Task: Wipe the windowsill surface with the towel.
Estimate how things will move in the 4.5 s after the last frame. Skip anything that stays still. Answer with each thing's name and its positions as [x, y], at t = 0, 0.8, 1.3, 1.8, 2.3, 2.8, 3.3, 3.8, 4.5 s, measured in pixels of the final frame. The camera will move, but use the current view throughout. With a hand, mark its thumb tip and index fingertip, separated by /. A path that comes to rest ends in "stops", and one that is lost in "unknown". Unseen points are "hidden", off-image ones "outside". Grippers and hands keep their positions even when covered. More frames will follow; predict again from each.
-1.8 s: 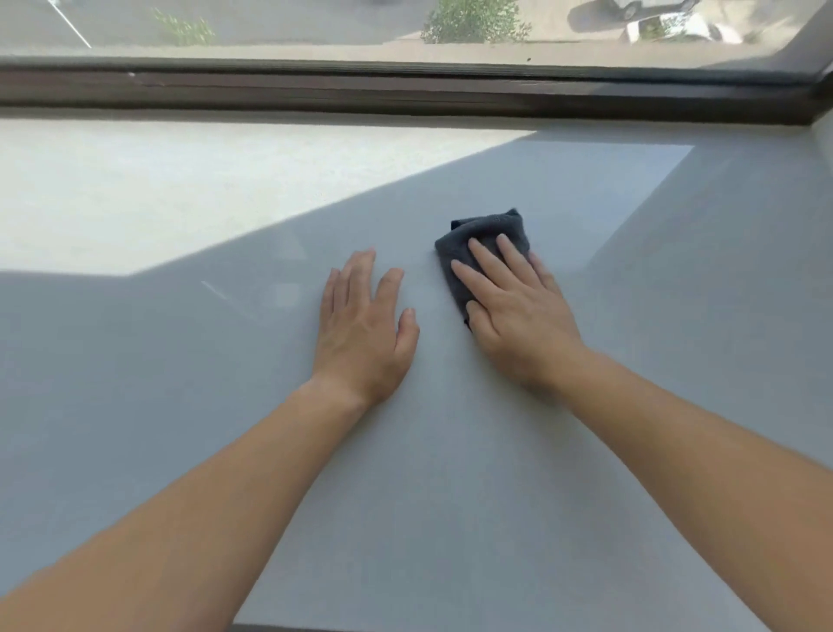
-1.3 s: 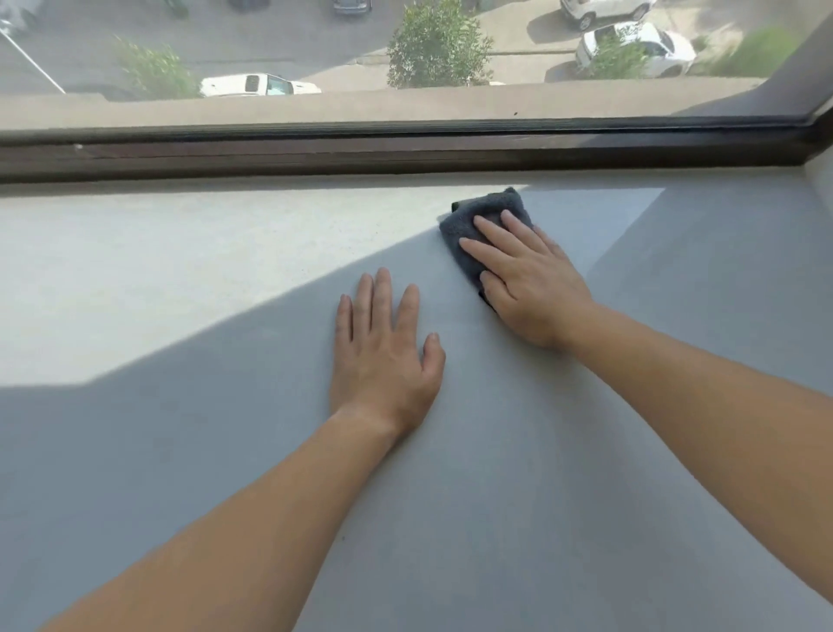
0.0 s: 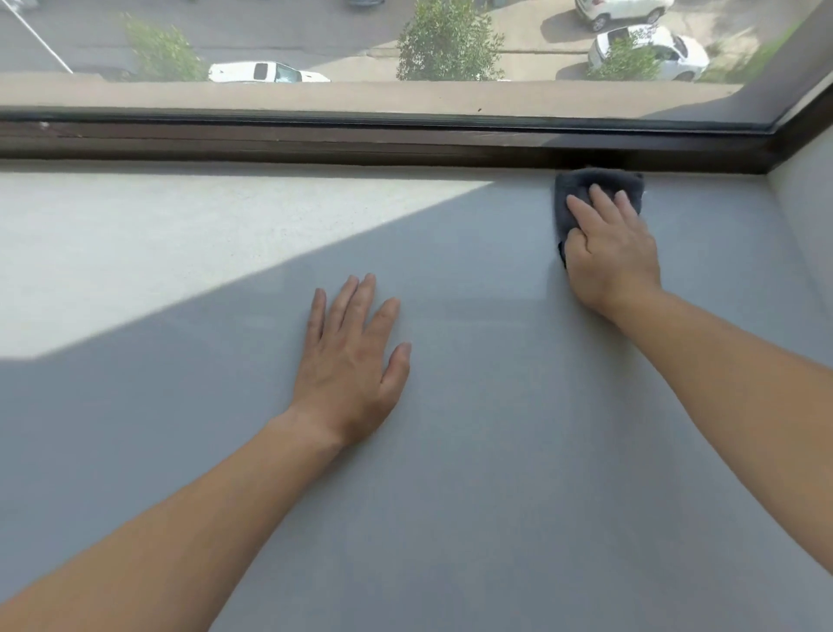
dark gray towel: [599, 211] [616, 275] [583, 372] [542, 493] [615, 583] outside [829, 625] [667, 439] [683, 301]
left hand: [402, 343]/[390, 297] [462, 386]/[435, 326] [457, 385]/[433, 327] [455, 387]/[433, 332] [498, 584]/[486, 504] [502, 599]/[483, 505] [545, 560]/[520, 490] [564, 435]/[528, 371] [560, 435]/[521, 374]
right hand: [579, 230]/[575, 200] [599, 309]/[590, 267] [563, 424]/[551, 367] [540, 569]/[514, 497] outside/[589, 579] outside/[655, 631] outside/[765, 580] [659, 503]/[631, 437] [649, 333]/[640, 286]

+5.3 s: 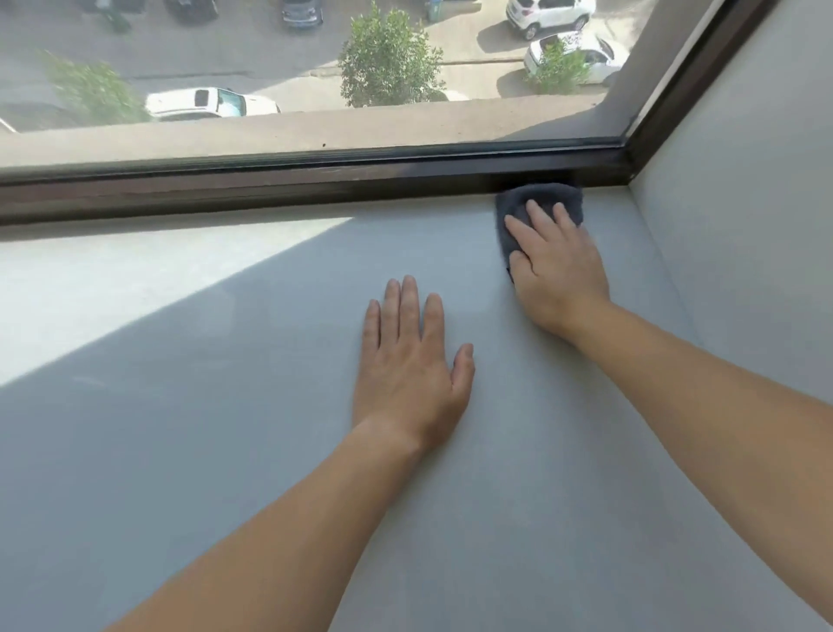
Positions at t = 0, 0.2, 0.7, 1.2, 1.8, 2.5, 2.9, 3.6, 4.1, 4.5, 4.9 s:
dark gray towel: [539, 224] [498, 232] [583, 236] [612, 277] [634, 332] [679, 404] [718, 488] outside outside outside outside
left hand: [462, 342]/[428, 291] [459, 343]/[427, 292] [458, 342]/[424, 289] [461, 345]/[427, 292] [464, 349]/[428, 299] [524, 469]/[496, 395] [523, 471]/[493, 396] outside/[523, 539] outside outside outside
right hand: [514, 251]/[507, 218] [502, 262]/[483, 231] [561, 262]/[562, 227] [605, 306]/[599, 267] [621, 366]/[616, 320] [659, 447]/[653, 389] [695, 543]/[682, 469] outside/[759, 610] outside outside outside

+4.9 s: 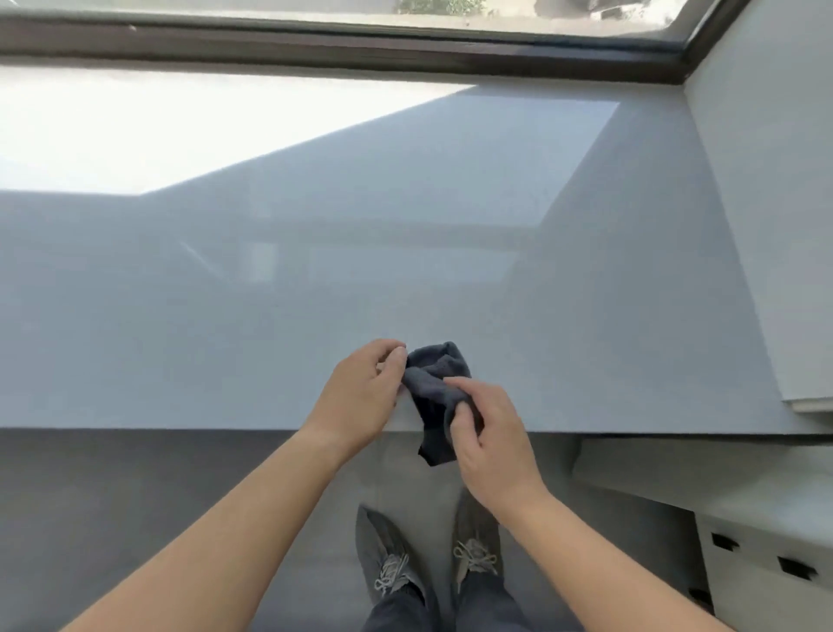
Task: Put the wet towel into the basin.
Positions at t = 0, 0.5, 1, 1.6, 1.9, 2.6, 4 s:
dark gray towel: [439, 397] [444, 406] [379, 395] outside outside outside outside
left hand: [401, 348]/[413, 358] [431, 377]/[426, 366] [344, 349]/[336, 364] outside outside outside outside
right hand: [462, 404]/[446, 380] [479, 410]/[476, 387] [418, 394]/[422, 388] outside outside outside outside

